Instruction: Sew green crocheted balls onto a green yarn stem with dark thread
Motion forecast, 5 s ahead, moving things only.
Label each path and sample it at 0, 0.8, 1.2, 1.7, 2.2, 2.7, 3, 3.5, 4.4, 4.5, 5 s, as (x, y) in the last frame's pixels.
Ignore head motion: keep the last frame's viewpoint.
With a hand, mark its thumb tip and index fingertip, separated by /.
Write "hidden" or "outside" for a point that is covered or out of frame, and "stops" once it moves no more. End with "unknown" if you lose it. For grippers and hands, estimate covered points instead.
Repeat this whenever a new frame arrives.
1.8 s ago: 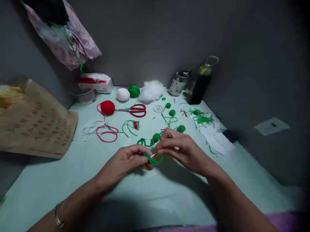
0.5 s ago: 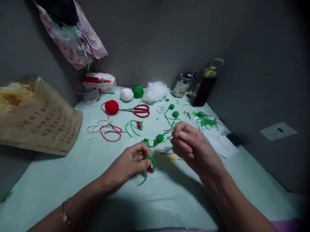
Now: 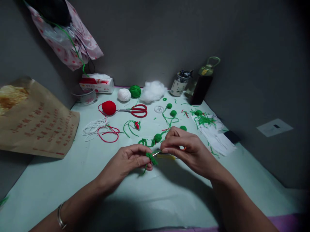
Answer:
green and red crocheted piece with short tail: (152, 159) (152, 160) (152, 160) (150, 157) (144, 168) (149, 158) (149, 158) (150, 161) (148, 162) (151, 163) (147, 157)
sewing needle: (156, 153) (155, 154) (154, 155) (151, 148) (157, 145) (163, 141) (156, 150) (153, 154) (158, 148) (170, 132) (155, 150)
right hand: (163, 150)/(161, 153) (161, 151)/(158, 155) (160, 151)/(159, 155) (155, 148)/(152, 149) (152, 159)/(145, 165) (167, 141)/(166, 144) (165, 147)/(158, 150) (161, 150)/(156, 155) (162, 148)/(162, 154) (172, 140)/(171, 145) (164, 148)/(158, 151)

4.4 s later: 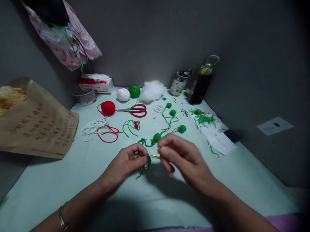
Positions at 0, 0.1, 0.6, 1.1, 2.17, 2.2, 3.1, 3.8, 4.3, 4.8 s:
green and red crocheted piece with short tail: (148, 162) (151, 163) (146, 157) (147, 158) (150, 166) (151, 166) (142, 147) (141, 148) (143, 152) (143, 148)
sewing needle: (157, 148) (170, 131) (155, 150) (151, 153) (162, 130) (162, 130) (154, 145) (153, 148) hidden hidden
left hand: (152, 157)/(148, 160) (152, 158)/(150, 159) (148, 151)/(149, 154) (148, 152)/(149, 155) (152, 160)/(151, 163) (153, 160)/(152, 163) (146, 148)/(145, 146) (146, 149)/(144, 147) (148, 153)/(147, 150) (147, 150)/(145, 152)
right hand: (161, 147)/(161, 154) (171, 139)/(170, 144) (163, 148)/(158, 151) (156, 152)/(153, 155) (163, 141)/(161, 146) (165, 138)/(164, 143) (162, 143)/(158, 144) (161, 148)/(157, 152) (153, 150)/(151, 155) (150, 150)/(146, 151)

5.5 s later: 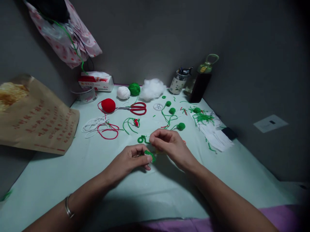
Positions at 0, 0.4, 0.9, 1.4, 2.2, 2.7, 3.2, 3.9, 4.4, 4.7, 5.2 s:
green and red crocheted piece with short tail: (150, 156) (152, 162) (146, 151) (142, 143) (140, 142) (142, 143) (144, 148) (134, 140) (133, 139) (123, 125) (125, 129)
orange thread snips: (181, 143) (181, 143) (181, 143) (181, 143) (169, 137) (153, 144) (154, 146) (171, 124) (165, 144) (178, 155) (178, 155)
left hand: (152, 157)/(150, 160) (157, 164)/(151, 166) (150, 150)/(149, 150) (146, 145)/(144, 145) (144, 143)/(142, 136) (145, 145)/(144, 138) (147, 151)/(146, 142) (141, 140)/(137, 138) (134, 133)/(132, 132) (120, 127)/(119, 122) (124, 128)/(123, 126)
right hand: (150, 137)/(152, 142) (158, 133)/(161, 137) (163, 123)/(166, 131) (145, 151)/(148, 157) (169, 137)/(168, 143) (151, 147)/(145, 146) (151, 150)/(148, 149) (161, 131)/(161, 131) (158, 149)/(162, 152) (163, 133)/(162, 137) (134, 129)/(129, 119)

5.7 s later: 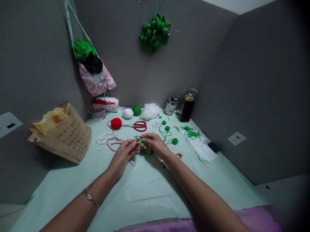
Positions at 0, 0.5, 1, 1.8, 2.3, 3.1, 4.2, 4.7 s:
green and red crocheted piece with short tail: (135, 145) (137, 150) (134, 149) (128, 148) (128, 151) (132, 152) (143, 142) (142, 144)
green and red crocheted piece with long tail: (140, 141) (153, 146) (146, 146) (134, 147) (132, 149) (136, 151) hidden (150, 141)
green crocheted ball: (156, 147) (156, 147) (156, 147) (156, 147) (164, 136) hidden (185, 140) (185, 140)
green crocheted yarn stem: (146, 151) (146, 151) (146, 151) (146, 151) (146, 151) (168, 141) (171, 142) (171, 142)
left hand: (138, 142)/(137, 142) (142, 149)/(142, 147) (149, 151)/(147, 156) (133, 143)/(130, 144) (133, 142)/(131, 143) (135, 145)/(138, 144) (152, 145)/(149, 140) (140, 140)/(141, 137)
right hand: (140, 138)/(139, 138) (152, 140)/(149, 134) (143, 145)/(137, 140) (163, 128)/(157, 124) (163, 139)/(159, 137) (168, 137)/(165, 137) (175, 134)/(172, 135) (175, 132)/(174, 136)

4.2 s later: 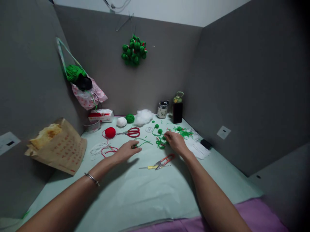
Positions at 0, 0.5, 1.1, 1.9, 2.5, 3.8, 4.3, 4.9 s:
dark thread spool: (206, 144) (206, 144) (206, 144) (206, 144) (206, 144) (206, 144) (206, 144) (202, 131)
left hand: (142, 148)/(140, 144) (131, 144)/(132, 142) (133, 151)/(134, 150) (140, 151)/(139, 150) (146, 149)/(149, 147) (144, 144)/(143, 144) (153, 157)/(153, 159) (149, 157)/(151, 159)
right hand: (166, 135)/(164, 137) (165, 134)/(165, 137) (175, 130)/(173, 128) (161, 139)/(162, 139) (158, 144)/(156, 143) (171, 129)/(170, 128) (185, 129)/(183, 129) (199, 131)/(199, 126)

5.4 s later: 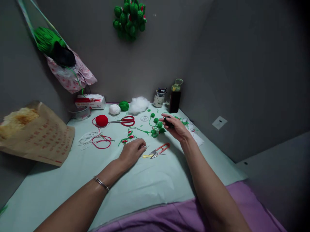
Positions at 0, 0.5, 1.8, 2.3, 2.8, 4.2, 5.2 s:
dark thread spool: (168, 122) (158, 125) (168, 120) (167, 128) (189, 175) (165, 170) (108, 170)
left hand: (145, 147)/(146, 148) (148, 140)/(147, 136) (70, 179)/(72, 169) (130, 137)/(132, 146) (82, 143)/(83, 150) (146, 179)/(156, 175) (98, 169)/(90, 203)
right hand: (166, 118)/(163, 115) (157, 119)/(149, 118) (169, 111)/(165, 113) (174, 123)/(170, 118) (190, 181)/(177, 168) (163, 175)/(163, 163) (204, 153)/(207, 143)

